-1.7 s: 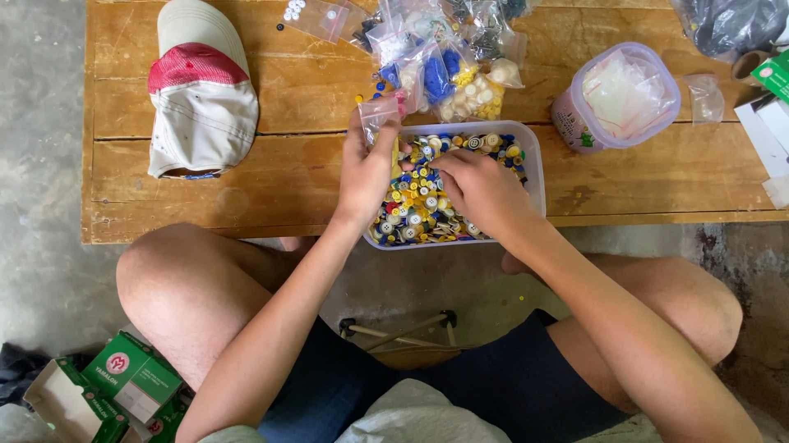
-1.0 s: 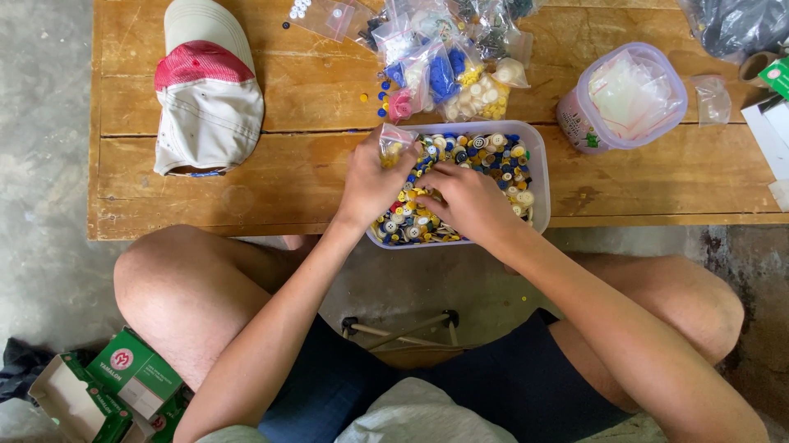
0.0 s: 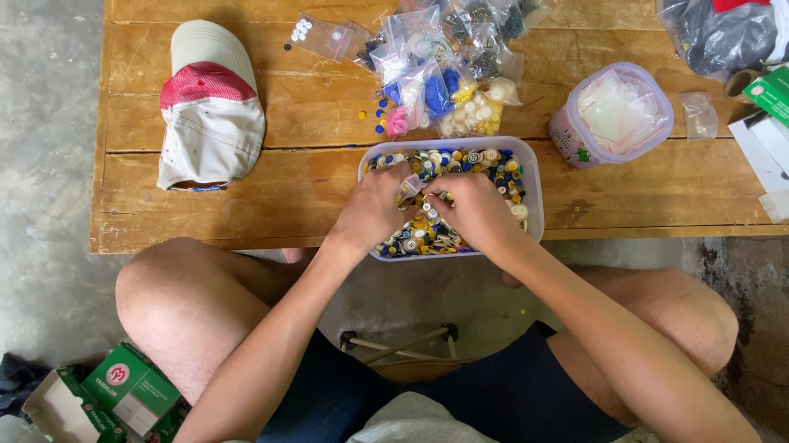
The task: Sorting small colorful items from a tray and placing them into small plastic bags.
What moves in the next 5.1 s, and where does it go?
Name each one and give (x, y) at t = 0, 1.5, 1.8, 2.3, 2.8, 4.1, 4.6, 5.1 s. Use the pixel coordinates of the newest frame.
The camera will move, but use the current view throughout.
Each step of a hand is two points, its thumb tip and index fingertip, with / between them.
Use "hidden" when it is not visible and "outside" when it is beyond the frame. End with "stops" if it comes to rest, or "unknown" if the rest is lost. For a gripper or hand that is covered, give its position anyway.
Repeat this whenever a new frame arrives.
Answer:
small clear zip bag of yellow buttons: (408, 188) (403, 166) (398, 166) (419, 192) (419, 198) (408, 175) stops
handful of yellow buttons: hidden hidden hidden hidden hidden (433, 183) (439, 175) (444, 171)
left hand: (412, 212)/(411, 188) (425, 177)/(428, 168) (422, 174)/(425, 164) (422, 200)/(428, 196) (417, 205)/(425, 202) (427, 181)/(430, 175) (433, 173)/(433, 163) (436, 172)/(437, 153)
right hand: (433, 197)/(425, 194) (434, 186)/(432, 170) (441, 180)/(438, 159) (447, 192)/(443, 184) (447, 201)/(440, 196) (438, 195)/(430, 179) (434, 185)/(431, 170) (439, 179)/(430, 168)

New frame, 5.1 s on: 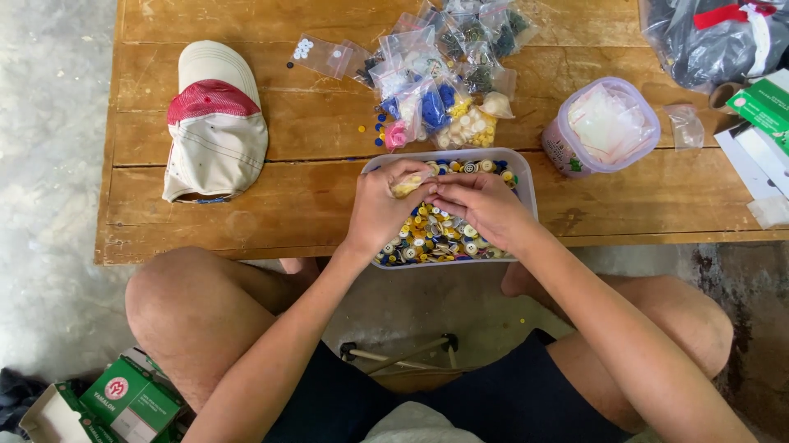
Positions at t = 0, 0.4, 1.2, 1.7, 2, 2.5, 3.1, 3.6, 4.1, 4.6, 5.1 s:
small clear zip bag of yellow buttons: (408, 183) (398, 173) (407, 183) (420, 210) (412, 190) (401, 179) (414, 184) (423, 211) (419, 199) (426, 211) (411, 191)
handful of yellow buttons: (441, 182) (446, 179) hidden hidden (463, 188) (464, 189) (466, 191) (478, 187) (474, 191) (470, 195) (466, 199)
left hand: (433, 183)/(434, 165) (421, 163)/(422, 160) (431, 181)/(428, 182) (422, 215)/(415, 214) (424, 189)/(430, 187) (424, 175)/(425, 167) (438, 177)/(446, 169) (416, 218)/(423, 211) (420, 200)/(423, 199) (419, 209)/(417, 219) (424, 192)/(427, 191)
right hand: (436, 190)/(427, 179) (453, 164)/(437, 167) (455, 178)/(438, 176) (445, 199)/(441, 193) (440, 195)/(434, 187) (445, 183)/(434, 178) (460, 169)/(447, 179) (467, 162)/(456, 174) (445, 212)/(441, 199) (444, 212)/(440, 206) (434, 199)/(429, 198)

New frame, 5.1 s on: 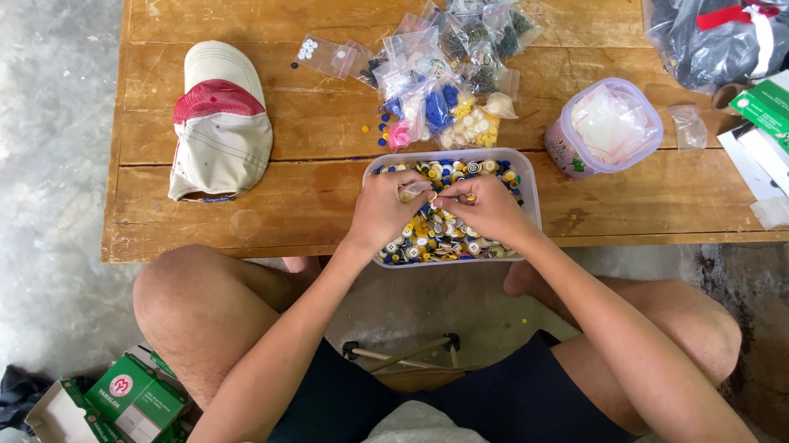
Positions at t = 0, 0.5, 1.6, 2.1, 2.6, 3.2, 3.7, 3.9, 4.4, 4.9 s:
small clear zip bag of yellow buttons: (414, 191) (409, 184) (429, 196) (431, 194) (441, 195) (435, 189) (427, 183) (427, 181) (393, 165) (404, 181)
handful of yellow buttons: (469, 198) (479, 187) (461, 201) (488, 172) (468, 167) hidden hidden hidden hidden hidden
left hand: (427, 191)/(430, 191) (429, 181)/(432, 174) (455, 193)/(462, 183) (459, 201)/(439, 193) (469, 212)/(442, 196) (464, 201)/(440, 187) (456, 190)/(448, 162) (447, 184)/(443, 167) (416, 152)/(388, 120) (439, 190)/(424, 156)
right hand: (436, 199)/(432, 198) (442, 187)/(438, 186) (465, 165)/(445, 189) (495, 141)/(475, 153) (489, 138)/(438, 145) (476, 175)/(423, 145) (517, 136)/(474, 151) (500, 136)/(468, 157) (425, 234)/(427, 226) (443, 211)/(437, 197)

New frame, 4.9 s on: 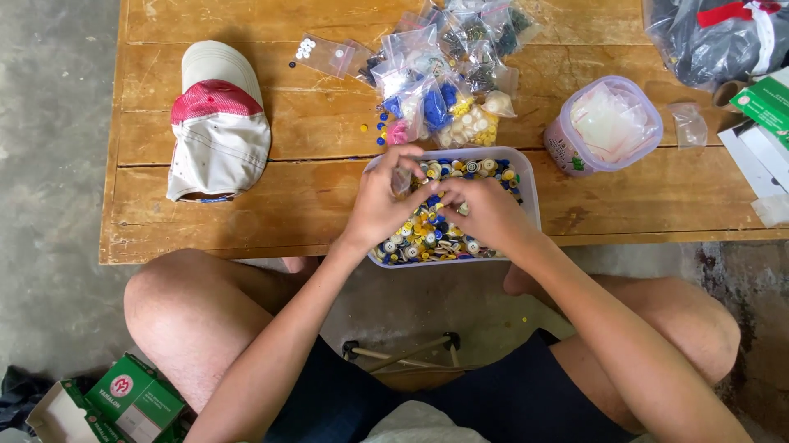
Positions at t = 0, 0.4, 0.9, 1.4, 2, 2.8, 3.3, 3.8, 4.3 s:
small clear zip bag of yellow buttons: (402, 180) (410, 198) (427, 219) (410, 194) (429, 217) (424, 210) (415, 192) (424, 195) (425, 196)
left hand: (437, 189)/(422, 155) (421, 209)/(428, 182) (417, 224)/(434, 212) (421, 197)/(428, 188) (422, 218)/(435, 213) (426, 213)/(434, 207) (436, 203)/(434, 166) (443, 207)/(440, 152) (448, 213)/(444, 149)
right hand: (442, 210)/(436, 196) (452, 201)/(442, 199) (450, 222)/(443, 215) (450, 192)/(442, 175) (455, 216)/(451, 208) (442, 216)/(438, 210) (451, 188)/(442, 175) (437, 192)/(429, 177) (430, 212)/(419, 211)

